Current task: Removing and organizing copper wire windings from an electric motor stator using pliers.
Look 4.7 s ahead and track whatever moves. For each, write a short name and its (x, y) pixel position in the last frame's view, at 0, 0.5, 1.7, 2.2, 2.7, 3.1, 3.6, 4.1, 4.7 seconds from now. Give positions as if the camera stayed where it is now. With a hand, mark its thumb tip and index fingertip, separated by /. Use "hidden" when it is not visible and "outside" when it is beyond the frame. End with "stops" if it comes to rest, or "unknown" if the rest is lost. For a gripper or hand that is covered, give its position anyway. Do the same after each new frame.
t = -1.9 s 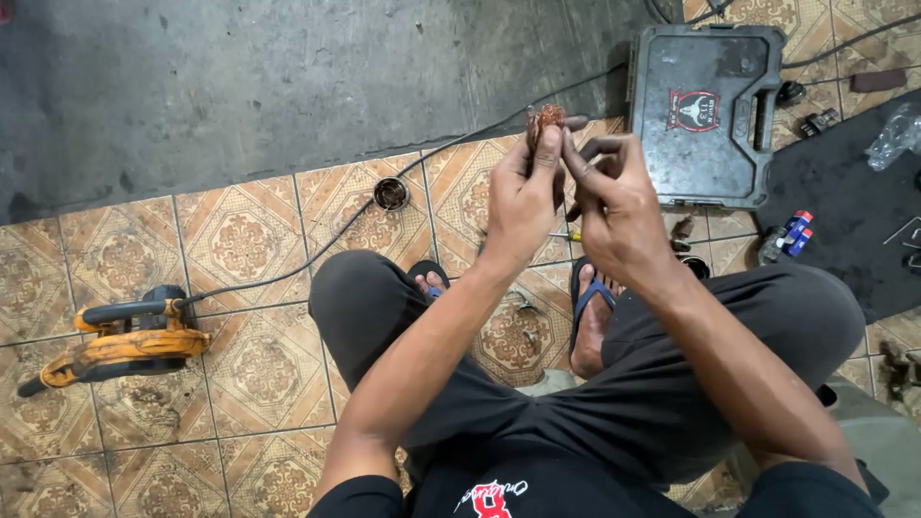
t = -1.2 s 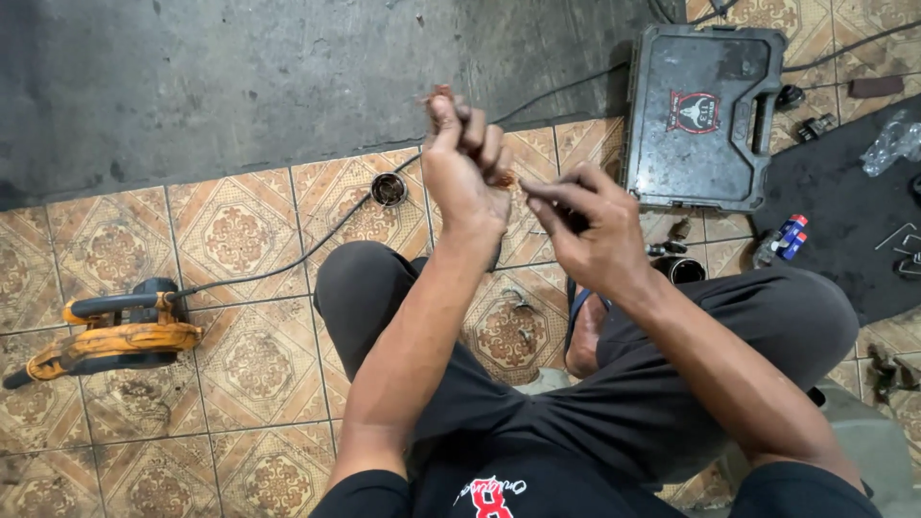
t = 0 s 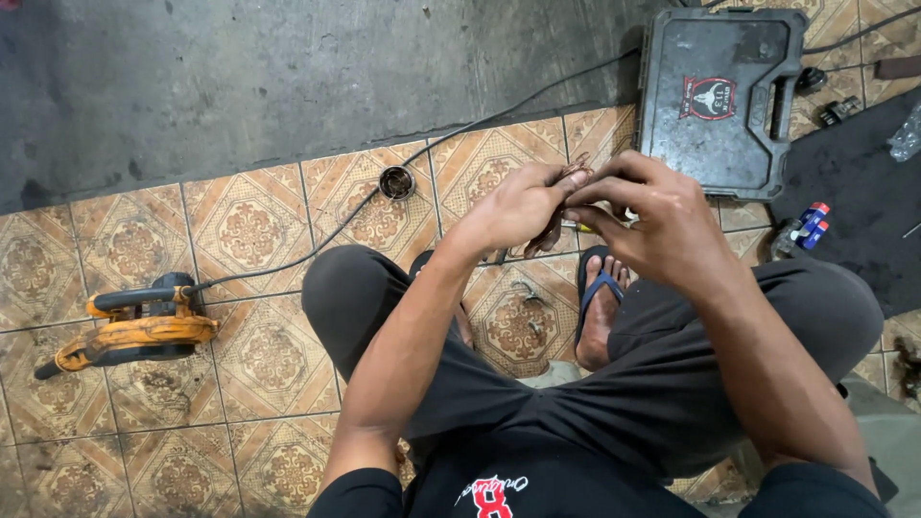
copper wire bundle: (567, 194) (570, 196) (560, 141) (544, 142) (576, 143) (576, 157) (554, 247) (578, 161) (554, 137)
left hand: (569, 172)/(568, 204) (582, 172)/(579, 206) (540, 117)/(568, 144) (514, 106)/(556, 132) (574, 105)/(607, 152) (575, 127)/(593, 134) (421, 129)/(527, 163) (603, 141)/(620, 158) (583, 126)/(600, 138)
right hand: (575, 214)/(575, 205) (596, 193)/(595, 184) (577, 161)/(581, 146) (549, 164)/(561, 158) (577, 161)/(572, 188) (589, 166)/(576, 206) (568, 223)/(559, 267) (596, 175)/(575, 212) (593, 168)/(598, 163)

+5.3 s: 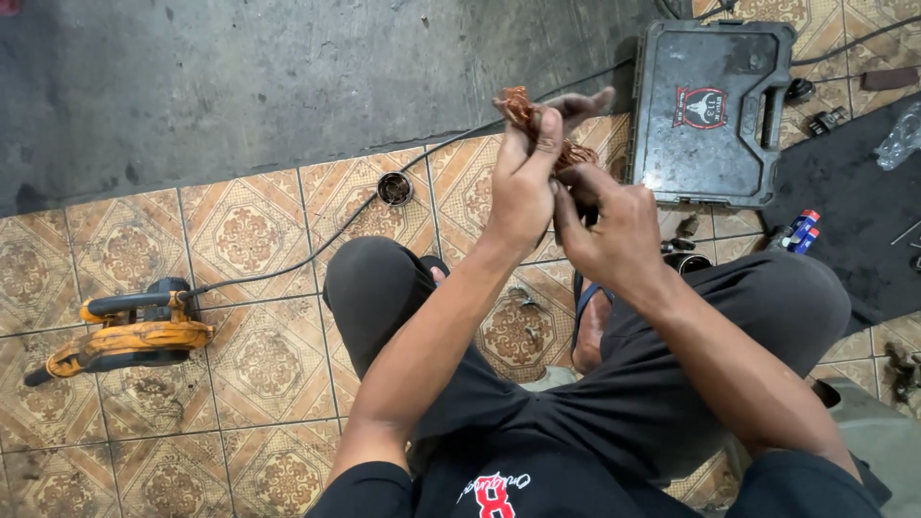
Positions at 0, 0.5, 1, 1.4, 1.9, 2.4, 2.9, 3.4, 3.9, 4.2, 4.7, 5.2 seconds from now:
copper wire bundle: (544, 132) (556, 147) (584, 167) (574, 152) (613, 218) (576, 183) (591, 205) (564, 152) (581, 267) (566, 235) (541, 195) (566, 229)
left hand: (553, 117)/(584, 108) (544, 125)/(574, 146) (587, 210)/(598, 184) (577, 165)/(586, 190) (589, 258)/(592, 238) (560, 202)/(571, 198) (568, 220)/(564, 213) (554, 160)/(561, 209) (549, 269)/(576, 244) (562, 236)/(564, 216) (526, 199)/(541, 198) (546, 243)/(558, 233)
right hand: (559, 194)/(555, 189) (656, 145)/(648, 150) (723, 129)/(709, 144) (625, 183)/(642, 150) (686, 161)/(683, 150) (632, 128)/(625, 140) (597, 148)/(596, 164) (603, 174)/(603, 190) (571, 227)/(574, 235) (584, 216)/(583, 224) (556, 238)/(558, 217) (570, 225)/(573, 225)

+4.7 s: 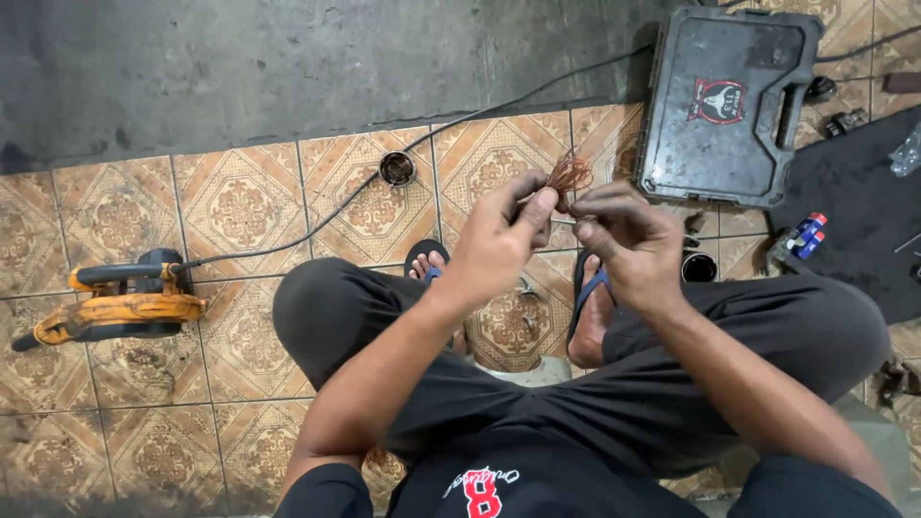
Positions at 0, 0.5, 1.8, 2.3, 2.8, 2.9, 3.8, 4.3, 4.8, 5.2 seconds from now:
copper wire bundle: (561, 184) (586, 222) (583, 211) (547, 164) (504, 200) (503, 200) (320, 417) (354, 428) hidden hidden
left hand: (548, 189)/(562, 188) (564, 236)/(575, 226) (575, 239)/(595, 227) (491, 134)/(485, 99) (392, 109)/(428, 177) (404, 103)/(438, 171) (285, 375)/(307, 339) (353, 420)/(334, 416) (360, 420)/(324, 416) (374, 283)/(369, 270)
right hand: (572, 231)/(577, 208) (590, 218)/(594, 219) (597, 205)/(604, 213) (584, 192)/(588, 162) (527, 213)/(520, 173) (528, 214)/(525, 178) (374, 409)/(339, 381) (405, 461)/(379, 430) (370, 480)/(347, 462) (531, 215)/(531, 194)

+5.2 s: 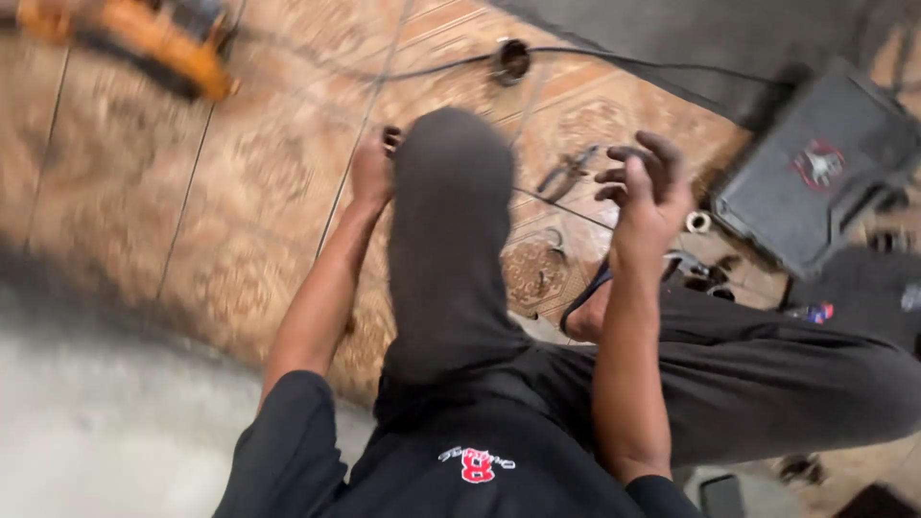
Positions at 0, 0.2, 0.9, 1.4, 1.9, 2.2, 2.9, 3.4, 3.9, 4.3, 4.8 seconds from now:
black cylindrical motor stator: (509, 60) (509, 60) (576, 11) outside outside (706, 42) (653, 30) (654, 31) (741, 69) (743, 76) (746, 84)
pliers with dark yellow handles: (567, 171) (567, 171) (631, 157) (650, 175) outside outside (897, 195) outside outside outside outside
left hand: (406, 158)/(406, 142) (526, 110)/(524, 91) (574, 44)/outside outside outside (740, 9)/(656, 27) outside/(649, 7) outside/(650, 9) (767, 69)/(701, 51) (765, 80)/(706, 57) (768, 89)/(709, 66)
right hand: (633, 161)/(643, 140) (612, 195)/(611, 188) (558, 165)/(580, 187) (621, 170)/(613, 161) (842, 215)/(819, 215) (743, 207)/(713, 222) (765, 187)/(705, 232) (799, 201)/(753, 233) (798, 184)/(734, 227) (791, 183)/(737, 232) (789, 179)/(732, 230)

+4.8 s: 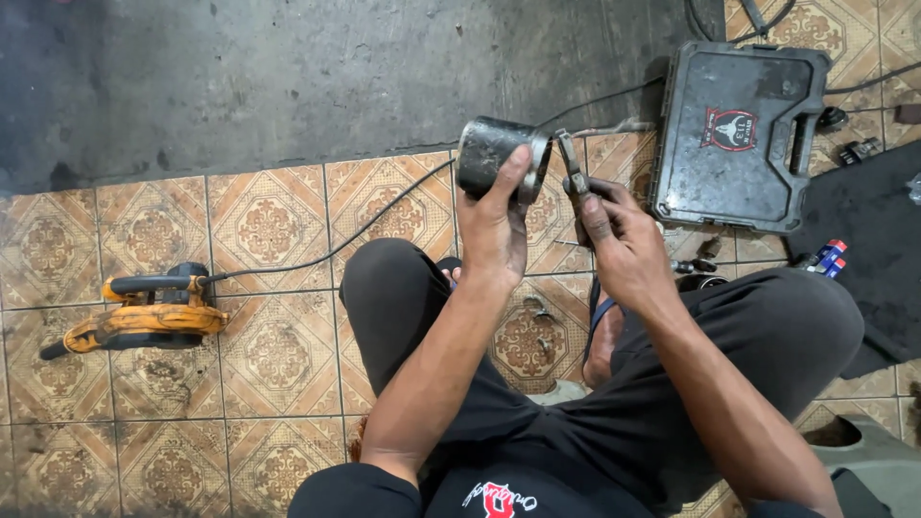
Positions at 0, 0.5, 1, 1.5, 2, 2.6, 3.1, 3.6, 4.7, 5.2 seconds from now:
black cylindrical motor stator: (502, 160) (489, 148) (499, 124) (545, 120) (513, 126) (514, 161) (578, 198) (579, 184) (591, 245) (588, 257)
pliers with dark yellow handles: (578, 189) (580, 215) (598, 226) (642, 207) (637, 227) (616, 201) (678, 188) (666, 185) (651, 215) (622, 207)
left hand: (525, 152)/(493, 149) (442, 116)/(496, 131) (478, 94)/(495, 108) (535, 106)/(538, 87) (486, 118)/(517, 104) (583, 184)/(474, 126) (617, 247)/(530, 187) (626, 220)/(531, 154) (600, 198)/(591, 235) (588, 222)/(583, 239)
right hand: (584, 199)/(581, 248) (601, 227)/(590, 275) (602, 246)/(607, 294) (641, 241)/(630, 253) (656, 259)/(634, 265) (621, 240)/(609, 228) (623, 265)/(650, 250) (612, 248)/(630, 241) (614, 280)/(638, 238) (603, 266)/(647, 250)

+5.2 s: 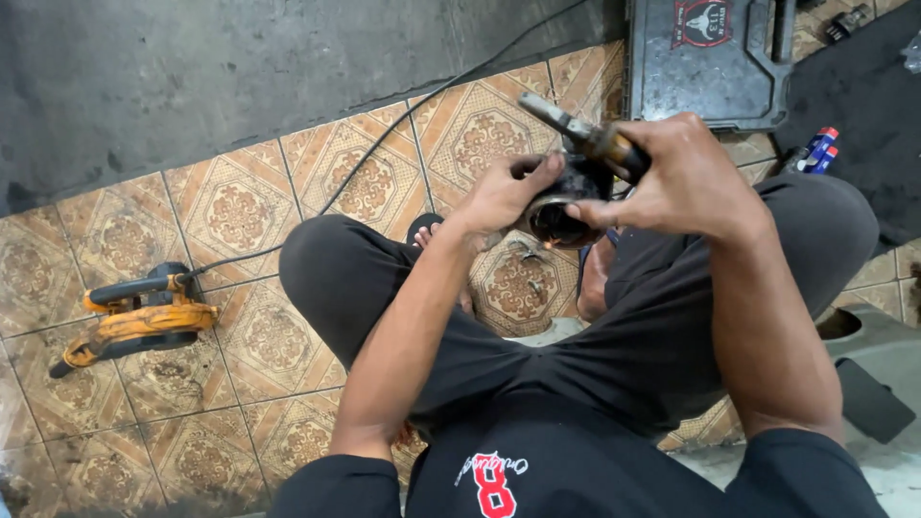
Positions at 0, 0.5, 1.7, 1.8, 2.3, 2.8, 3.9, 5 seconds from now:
black cylindrical motor stator: (564, 199) (524, 116) (507, 126) (506, 118) (496, 96) (486, 94) (497, 85) (497, 106)
pliers with dark yellow handles: (593, 138) (643, 164) (539, 198) (533, 193) (532, 186) (531, 178) (528, 168) (544, 179)
left hand: (559, 161)/(560, 179) (498, 103)/(522, 91) (483, 111)/(482, 99) (476, 103)/(481, 89) (451, 90)/(459, 84) (439, 80)/(454, 81) (475, 73)/(509, 72) (485, 85)/(506, 80)
right hand: (580, 206)/(626, 182) (681, 222)/(699, 161) (571, 168)/(572, 211) (567, 173)/(565, 218) (545, 194)/(529, 239) (538, 195)/(537, 219) (564, 163)/(549, 195) (555, 208)/(561, 211)

